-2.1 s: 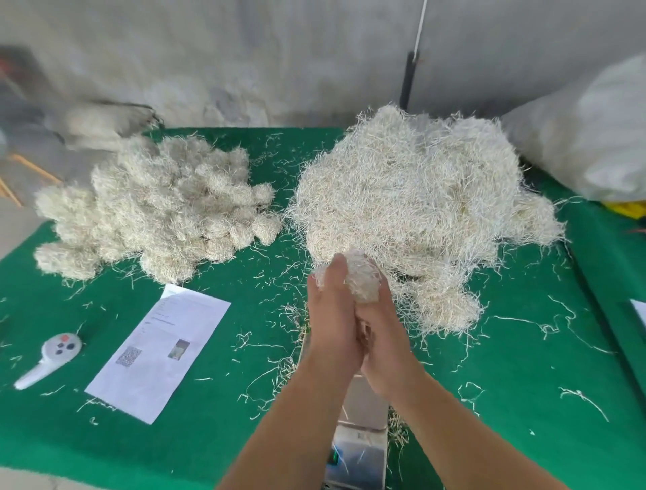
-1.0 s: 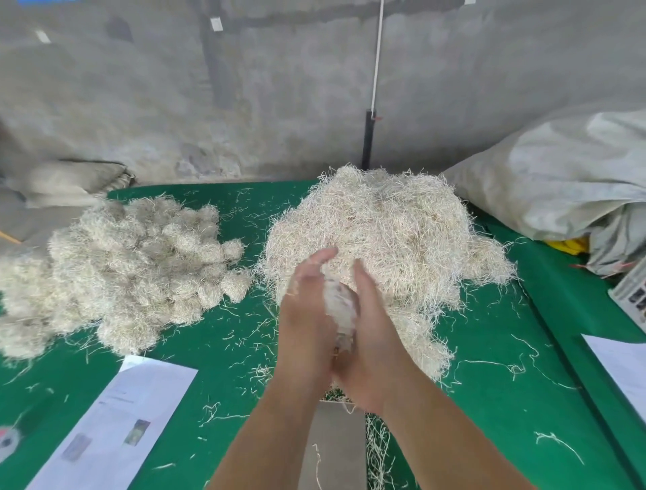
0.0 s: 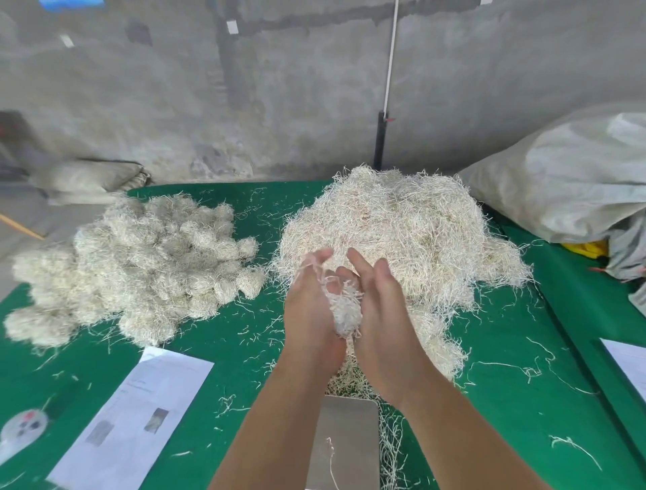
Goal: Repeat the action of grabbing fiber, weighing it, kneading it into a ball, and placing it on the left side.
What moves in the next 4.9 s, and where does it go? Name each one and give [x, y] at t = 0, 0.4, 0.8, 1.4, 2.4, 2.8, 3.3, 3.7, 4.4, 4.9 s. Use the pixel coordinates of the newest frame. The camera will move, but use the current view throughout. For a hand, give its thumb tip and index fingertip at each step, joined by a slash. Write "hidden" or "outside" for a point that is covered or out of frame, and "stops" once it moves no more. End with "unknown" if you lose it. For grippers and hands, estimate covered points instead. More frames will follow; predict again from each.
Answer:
small oval fiber ball: [343, 306] [347, 297] [337, 247] [340, 241] [260, 285] [255, 317] [248, 355] stops
cream fiber wad: hidden hidden hidden hidden hidden [384, 327] [401, 345] [381, 321] [367, 330] [361, 331]
left hand: [327, 258]/[340, 253] [335, 256]/[346, 241] [333, 208]/[365, 214] [328, 195]/[356, 176] [271, 296]/[249, 269] [216, 258]/[198, 226] [356, 372]/[348, 348] [386, 320]/[375, 327] [348, 317]/[363, 325] [367, 335]/[371, 339]
right hand: [349, 269]/[335, 249] [350, 245]/[326, 272] [343, 224]/[348, 173] [342, 188]/[322, 220] [320, 306]/[328, 282] [362, 342]/[372, 315] [419, 383]/[419, 352] [393, 353]/[395, 330] [409, 347]/[398, 327] [398, 378]/[381, 311]

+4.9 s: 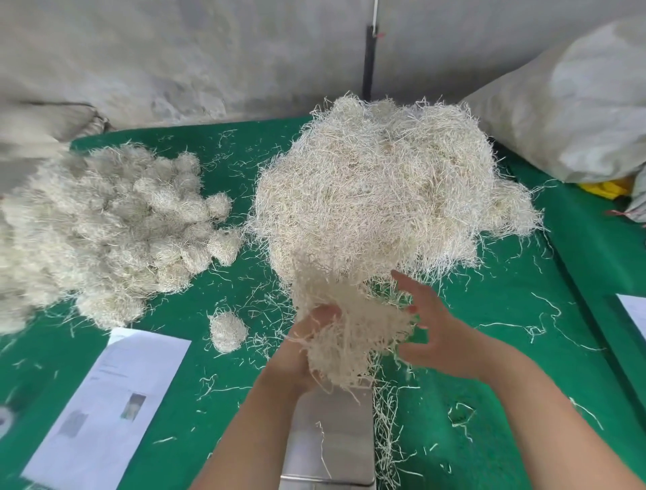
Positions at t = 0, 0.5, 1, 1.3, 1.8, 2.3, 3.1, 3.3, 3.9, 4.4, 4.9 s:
cream fiber wad: [348, 325] [326, 327] [303, 343] [225, 314] [354, 381] [334, 417] [312, 423] [314, 432] [314, 432] [314, 432] [307, 405]
loose cream fiber clump: hidden hidden [408, 299] [425, 314] [408, 339] stops
left hand: [357, 324]/[362, 330] [308, 337]/[308, 330] [286, 362]/[280, 365] [230, 330]/[216, 333] [359, 420]/[353, 374] [308, 395]/[291, 360] [248, 441]/[246, 383] [260, 420]/[252, 372] [297, 416]/[306, 374] [301, 420]/[289, 360] [314, 390]/[310, 376]
right hand: [394, 368]/[374, 290] [390, 309]/[380, 281] [442, 290]/[432, 289] [451, 312]/[461, 315] [335, 323]/[328, 306] [369, 391]/[362, 377] [360, 446]/[378, 370] [391, 473]/[386, 382] [337, 423]/[361, 380] [324, 447]/[369, 386] [307, 431]/[320, 376]

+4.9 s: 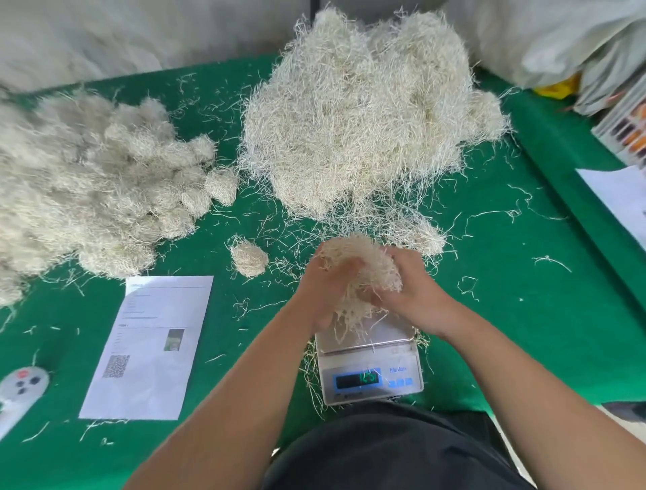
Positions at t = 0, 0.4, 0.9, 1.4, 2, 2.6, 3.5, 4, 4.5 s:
cream fiber wad: [358, 275] [349, 266] [328, 276] [267, 301] [323, 273] [325, 266] [364, 297] stops
elongated fiber tuft: hidden hidden [422, 207] [433, 168] [443, 192] stops
left hand: [362, 263]/[354, 256] [331, 251]/[318, 253] [308, 282]/[295, 279] [257, 294]/[249, 293] [309, 267]/[306, 241] [309, 254]/[317, 245] [330, 285]/[315, 263] [355, 304]/[356, 268] [346, 313]/[349, 280]
right hand: [363, 293]/[365, 252] [386, 248]/[388, 239] [435, 183]/[443, 184] [455, 145]/[464, 144] [363, 267]/[360, 269] [415, 242]/[413, 218] [392, 295]/[403, 268] [377, 312]/[382, 262] [380, 315]/[385, 268]

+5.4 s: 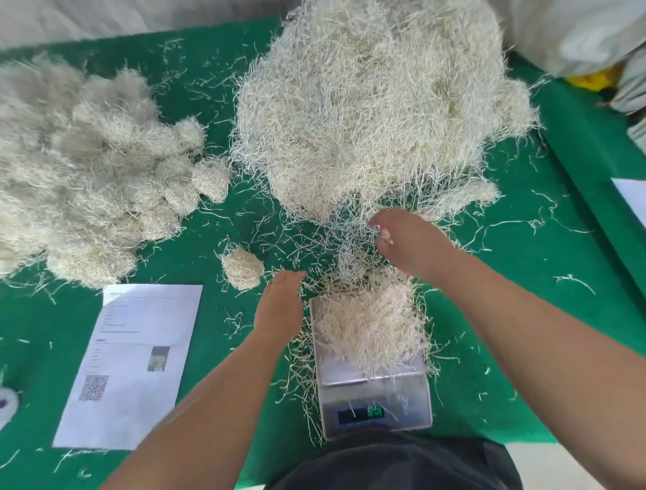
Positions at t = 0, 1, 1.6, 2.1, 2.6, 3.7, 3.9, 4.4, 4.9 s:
cream fiber wad: [371, 323] [371, 323] [371, 323] [370, 331] [373, 336] [378, 342] [378, 342] [367, 323] [379, 261]
small pinch of fiber strands: [380, 232] [355, 219] [366, 247] [345, 286] hidden hidden hidden hidden hidden
left hand: [286, 303]/[300, 270] [340, 235]/[344, 224] [360, 270]/[356, 268] [342, 293]/[349, 270] [363, 296]/[367, 289] [354, 300]/[345, 266] [351, 297]/[343, 267] [371, 280]/[369, 282] [358, 229]/[362, 202]
right hand: [377, 240]/[368, 222] [369, 222]/[363, 193] [390, 220]/[378, 219] [383, 318]/[376, 291] [373, 320]/[371, 277] [378, 324]/[385, 261] [375, 328]/[387, 259] [349, 325]/[350, 283] [362, 236]/[351, 229]

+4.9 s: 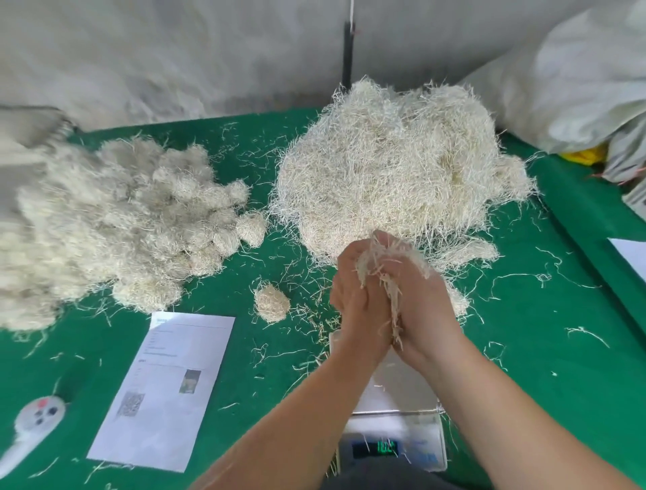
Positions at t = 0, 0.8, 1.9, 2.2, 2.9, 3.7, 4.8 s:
cream fiber wad: [387, 278] [388, 298] [370, 135] [383, 154] [342, 121] [271, 255] [171, 200]
left hand: [373, 260]/[375, 240] [375, 243]/[373, 244] [377, 101]/[407, 88] [398, 100]/[401, 39] [329, 7]/[380, 74] [275, 273]/[254, 243] [215, 237]/[210, 198]
right hand: [375, 263]/[367, 258] [396, 250]/[368, 260] [378, 88]/[341, 106] [415, 55]/[374, 83] [369, 40]/outside [332, 265]/[336, 249] [352, 284]/[351, 274]

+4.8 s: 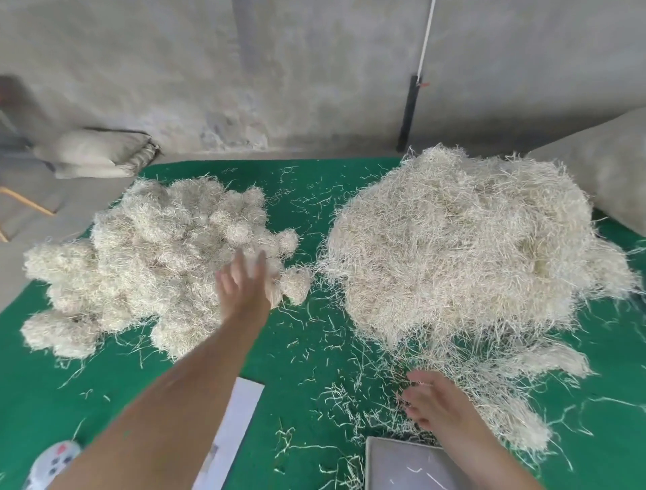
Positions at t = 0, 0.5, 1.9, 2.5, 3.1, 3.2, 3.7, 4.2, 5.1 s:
loose cream fiber clump: [515, 419] [485, 403] [421, 405] [443, 454] outside outside outside stops
left hand: [259, 300]/[261, 258] [368, 413]/[364, 375] [412, 376]/[432, 390] outside/[428, 443] [400, 489]/[392, 461] [392, 482]/[383, 450] outside/[417, 452] outside [379, 398]/[382, 368]
right hand: [407, 395]/[406, 378] [478, 433]/[490, 384] [422, 436]/[460, 382] [450, 471]/[482, 424] outside/[461, 476] outside/[464, 473] outside/[485, 480] outside [454, 433]/[448, 395]

